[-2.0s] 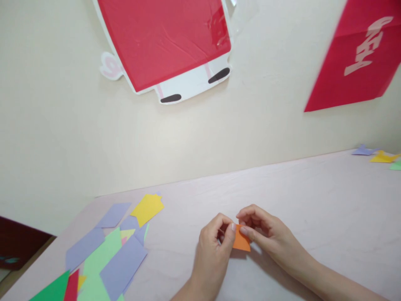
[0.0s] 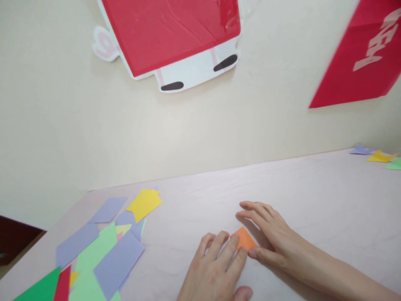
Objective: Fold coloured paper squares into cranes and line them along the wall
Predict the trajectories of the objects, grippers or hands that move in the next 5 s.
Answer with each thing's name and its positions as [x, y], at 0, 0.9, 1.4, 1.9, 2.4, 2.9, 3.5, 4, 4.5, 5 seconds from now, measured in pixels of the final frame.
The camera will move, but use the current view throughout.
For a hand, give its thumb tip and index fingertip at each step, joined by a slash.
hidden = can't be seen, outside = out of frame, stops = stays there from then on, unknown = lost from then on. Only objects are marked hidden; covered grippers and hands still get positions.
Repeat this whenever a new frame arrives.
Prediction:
orange folded paper: [243, 240] [245, 251] stops
left hand: [252, 289]/[245, 250] outside/[245, 269] outside/[246, 268] outside/[248, 267] outside/[252, 263] outside/[251, 264] outside/[252, 261] outside/[252, 266] outside/[251, 265] [241, 288]/[248, 272]
right hand: [250, 247]/[236, 222] [250, 244]/[252, 252] [247, 241]/[248, 247] [247, 240]/[248, 247] [245, 239]/[247, 247] [243, 239]/[245, 246] [244, 238]/[245, 246] [247, 238]/[243, 243] [250, 234]/[242, 235] [251, 241]/[244, 233]

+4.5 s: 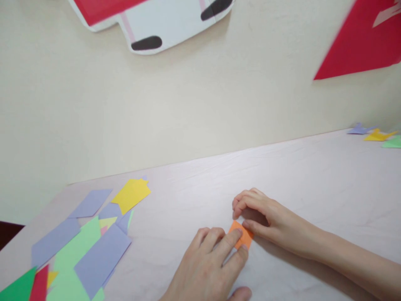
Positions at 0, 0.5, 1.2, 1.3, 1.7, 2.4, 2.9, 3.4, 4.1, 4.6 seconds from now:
orange folded paper: [241, 235] [241, 237] [239, 237] [239, 237] [240, 238] [240, 238] [235, 239] [234, 246] stops
left hand: [247, 290]/[246, 251] [235, 275]/[242, 259] [226, 261]/[247, 262] [227, 260]/[246, 264] [226, 258]/[247, 265] [217, 265]/[239, 268] [217, 267]/[237, 264] [226, 254]/[239, 250] [235, 269]/[233, 260] [221, 249]/[226, 258]
right hand: [245, 220]/[237, 222] [246, 227]/[238, 219] [238, 232]/[236, 221] [237, 232]/[235, 220] [241, 233]/[234, 219] [243, 227]/[234, 219] [254, 245]/[236, 227] [245, 251]/[243, 255] [249, 250]/[242, 258] [246, 244]/[246, 255]

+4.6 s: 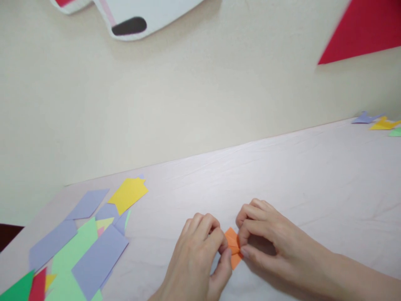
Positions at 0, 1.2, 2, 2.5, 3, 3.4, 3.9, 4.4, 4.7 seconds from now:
left hand: [220, 248]/[225, 257] [221, 248]/[229, 249] [219, 253]/[229, 250] [220, 259]/[228, 249] [217, 262]/[228, 249] [221, 250]/[229, 253] [219, 255]/[229, 247] [214, 254]/[234, 232] [232, 248]/[239, 241]
right hand: [246, 242]/[247, 254] [250, 252]/[251, 265] [252, 260]/[244, 268] [243, 264]/[237, 267] [265, 254]/[264, 267] [263, 263]/[242, 269] [252, 265]/[238, 270] [259, 253]/[246, 269] [249, 260]/[239, 256]

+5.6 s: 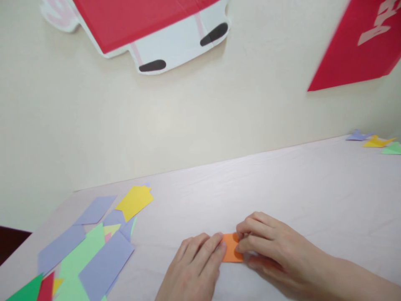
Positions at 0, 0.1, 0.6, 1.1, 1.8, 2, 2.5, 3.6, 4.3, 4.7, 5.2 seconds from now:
left hand: [214, 260]/[226, 246] [217, 270]/[225, 250] [219, 277]/[229, 266] [217, 278]/[226, 270] [218, 279]/[231, 266] [218, 275]/[233, 266] [220, 275]/[233, 266] [226, 284]/[235, 267] [229, 292]/[234, 266] outside/[231, 266] outside/[232, 267]
right hand: [248, 250]/[242, 262] [242, 251]/[243, 264] [244, 250]/[238, 255] [235, 247]/[240, 258] [233, 244]/[235, 254] [234, 244]/[236, 254] [233, 242]/[236, 250] [241, 251]/[236, 250] [249, 238]/[234, 244] [245, 249]/[229, 240] [247, 267]/[229, 243]

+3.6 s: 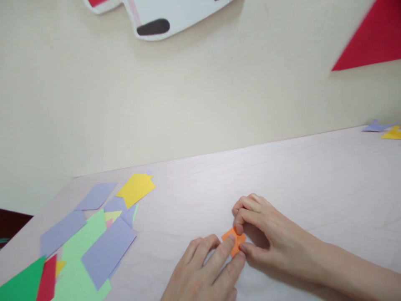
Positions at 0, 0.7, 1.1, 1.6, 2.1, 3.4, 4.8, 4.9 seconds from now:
orange folded paper: [235, 241] [235, 241] [236, 243] [235, 242] [242, 254] [236, 243] [232, 244] [231, 245]
left hand: [231, 273]/[240, 256] [234, 280]/[239, 256] outside/[235, 255] [244, 300]/[237, 256] [224, 266]/[246, 249] [220, 245]/[231, 253] [222, 247]/[233, 245] [224, 247]/[233, 244]
right hand: [247, 241]/[243, 240] [256, 228]/[240, 234] [252, 239]/[235, 230] [254, 257]/[235, 233] [258, 247]/[247, 258] [247, 240]/[245, 248] stops

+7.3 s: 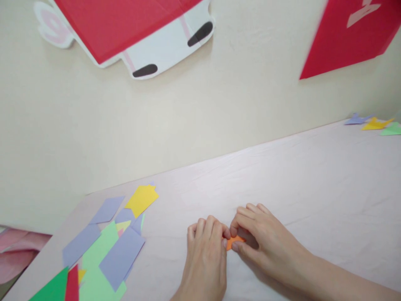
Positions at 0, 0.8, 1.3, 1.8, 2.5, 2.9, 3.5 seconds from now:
left hand: [217, 245]/[231, 244] [220, 247]/[231, 243] [220, 248]/[231, 244] [227, 245]/[232, 242] [219, 257]/[232, 242] [222, 255]/[228, 236] [228, 240]/[232, 248]
right hand: [237, 240]/[236, 242] [248, 237]/[234, 241] [249, 240]/[235, 240] [243, 239]/[235, 242] [246, 243]/[233, 238] [260, 245]/[237, 240] [232, 242]/[238, 255]

